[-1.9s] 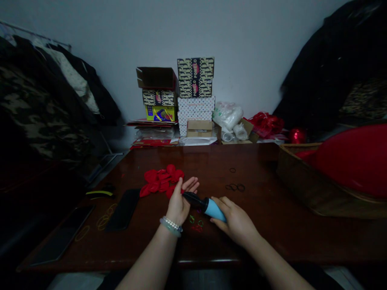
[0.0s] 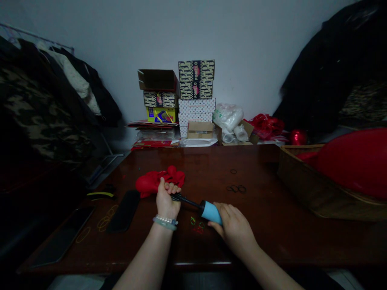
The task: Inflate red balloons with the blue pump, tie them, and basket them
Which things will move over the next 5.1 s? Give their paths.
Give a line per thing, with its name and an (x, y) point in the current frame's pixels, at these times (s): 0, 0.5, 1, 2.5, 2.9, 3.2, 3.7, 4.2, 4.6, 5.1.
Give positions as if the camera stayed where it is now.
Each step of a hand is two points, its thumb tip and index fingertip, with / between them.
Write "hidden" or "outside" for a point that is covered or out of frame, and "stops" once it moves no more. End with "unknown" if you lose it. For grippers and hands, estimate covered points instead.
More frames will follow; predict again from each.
small red balloon: (146, 184) (155, 183) (136, 185) (151, 185) (143, 185) (133, 187) (138, 185) (149, 185) (155, 184) (142, 187)
left hand: (164, 176)/(166, 189) (177, 178)/(180, 195) (160, 175)/(160, 189) (173, 178)/(174, 194) (168, 177)/(168, 191) (159, 176)/(157, 189) (158, 174)/(159, 188) (169, 177)/(170, 191) (176, 179)/(178, 194) (163, 178)/(165, 189)
right hand: (210, 220)/(213, 205) (209, 220)/(212, 204) (212, 216)/(214, 197) (209, 219)/(211, 201) (211, 218)/(211, 200) (217, 213)/(217, 196) (219, 218)/(219, 200) (215, 220)/(215, 203) (211, 222)/(213, 205) (211, 220)/(212, 200)

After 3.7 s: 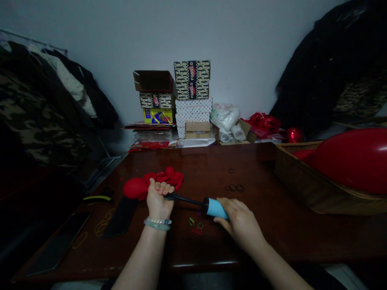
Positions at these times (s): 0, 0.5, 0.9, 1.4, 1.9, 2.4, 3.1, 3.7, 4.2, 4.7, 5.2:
blue and black hand pump: (210, 207) (207, 209) (205, 212) (202, 208) (208, 207) (205, 210) (200, 210) (208, 209) (205, 210) (203, 210) (208, 211)
small red balloon: (135, 188) (146, 188) (152, 186) (139, 191) (132, 191) (147, 189) (148, 188) (136, 190) (149, 186) (155, 185) (133, 186)
left hand: (155, 177)/(157, 190) (167, 179)/(168, 193) (173, 181)/(175, 196) (161, 180)/(163, 192) (155, 180)/(155, 191) (168, 182)/(168, 194) (167, 181)/(168, 193) (158, 180)/(155, 190) (171, 179)/(169, 193) (176, 180)/(176, 194) (156, 178)/(154, 189)
right hand: (218, 218)/(217, 200) (213, 221)/(213, 203) (210, 223)/(211, 206) (209, 221)/(210, 201) (217, 219)/(215, 199) (211, 224)/(212, 204) (205, 223)/(206, 204) (217, 221)/(215, 203) (211, 224)/(211, 204) (209, 224)/(209, 204) (215, 227)/(213, 205)

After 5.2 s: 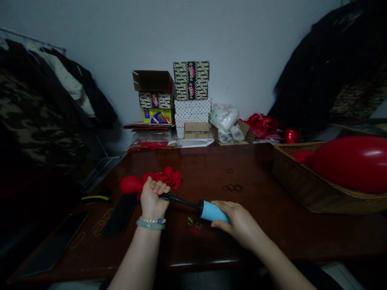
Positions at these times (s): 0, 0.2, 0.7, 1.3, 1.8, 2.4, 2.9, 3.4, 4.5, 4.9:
small red balloon: (130, 185) (128, 185) (142, 186) (151, 185) (133, 187) (148, 188) (151, 186) (137, 187) (148, 186) (137, 187)
left hand: (153, 177)/(151, 188) (152, 177)/(150, 189) (163, 178)/(163, 191) (173, 181)/(173, 195) (156, 178)/(155, 190) (170, 180)/(169, 194) (171, 180)/(170, 193) (159, 179)/(157, 189) (167, 179)/(168, 192) (159, 179)/(157, 190)

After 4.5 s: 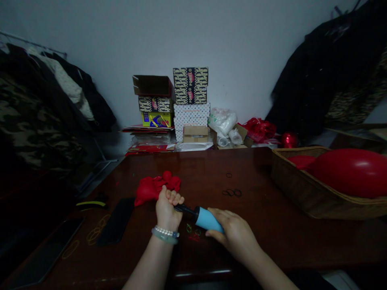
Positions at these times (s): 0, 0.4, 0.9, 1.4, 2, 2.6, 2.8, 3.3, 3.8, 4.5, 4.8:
small red balloon: (147, 192) (136, 194) (145, 193) (152, 192) (132, 193) (145, 194) (150, 192) (147, 192) (134, 194) (148, 193) (151, 191)
left hand: (167, 185)/(167, 198) (159, 184)/(156, 196) (167, 185)/(167, 199) (172, 186)/(174, 202) (157, 183)/(154, 197) (166, 184)/(166, 200) (170, 184)/(170, 201) (170, 185)/(170, 201) (158, 185)/(155, 197) (170, 185)/(170, 201) (171, 185)/(173, 202)

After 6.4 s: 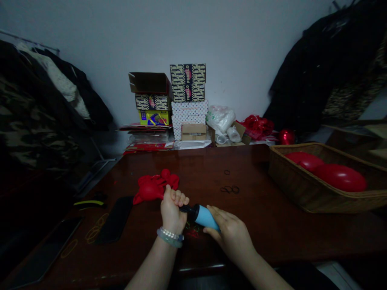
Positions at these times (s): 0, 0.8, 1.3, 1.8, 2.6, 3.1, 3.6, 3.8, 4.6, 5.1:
small red balloon: (149, 189) (127, 192) (142, 192) (145, 189) (131, 193) (149, 189) (134, 190) (126, 192) (144, 192) (140, 191)
left hand: (170, 182)/(172, 199) (153, 181)/(150, 194) (165, 183)/(165, 198) (169, 182)/(169, 199) (154, 181)/(153, 196) (171, 184)/(171, 201) (155, 180)/(157, 196) (150, 180)/(150, 195) (167, 184)/(167, 200) (164, 182)/(164, 198)

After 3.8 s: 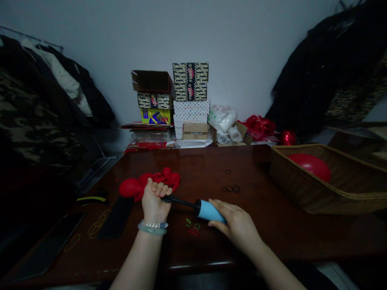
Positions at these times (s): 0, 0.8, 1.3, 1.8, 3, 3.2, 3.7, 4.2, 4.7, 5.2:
small red balloon: (129, 188) (147, 188) (143, 187) (129, 188) (141, 187) (133, 188) (138, 191) (150, 188) (140, 188) (130, 189)
left hand: (153, 177)/(153, 192) (170, 181)/(169, 197) (166, 179)/(166, 195) (151, 178)/(151, 192) (163, 178)/(164, 194) (155, 178)/(155, 193) (160, 180)/(160, 195) (172, 181)/(172, 198) (162, 179)/(162, 194) (154, 179)/(152, 193)

